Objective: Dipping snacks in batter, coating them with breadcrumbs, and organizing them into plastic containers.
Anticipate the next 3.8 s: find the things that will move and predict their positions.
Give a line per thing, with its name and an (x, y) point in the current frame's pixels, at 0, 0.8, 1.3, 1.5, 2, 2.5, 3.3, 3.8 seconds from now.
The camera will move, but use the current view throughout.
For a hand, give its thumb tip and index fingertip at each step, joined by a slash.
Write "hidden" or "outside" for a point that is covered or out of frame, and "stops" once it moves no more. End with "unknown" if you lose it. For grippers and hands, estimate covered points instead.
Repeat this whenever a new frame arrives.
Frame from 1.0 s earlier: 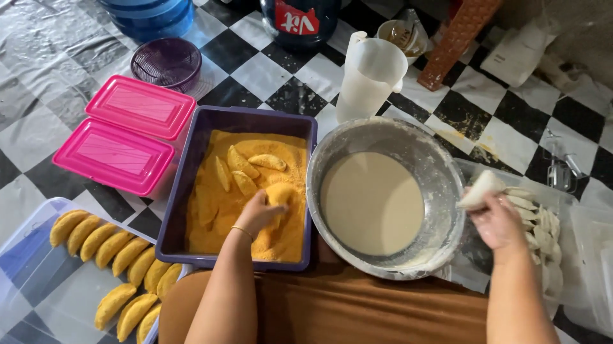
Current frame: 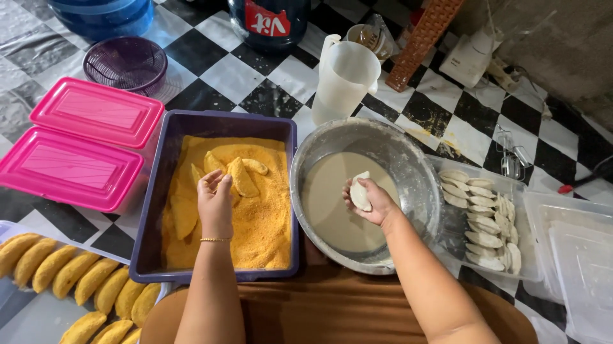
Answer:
left hand: (230, 173)/(218, 171) (235, 176)/(230, 174) (235, 178)/(231, 176) (235, 178)/(231, 176) (237, 177)/(234, 175) (239, 178)/(236, 176) (256, 211)/(232, 220) (253, 210)/(238, 218)
right hand: (358, 179)/(350, 181) (355, 189)/(354, 182) (351, 189)/(355, 185) (350, 196)/(356, 185) (372, 180)/(365, 185) (364, 181)/(368, 184) (344, 189)/(341, 184) (317, 221)/(319, 214)

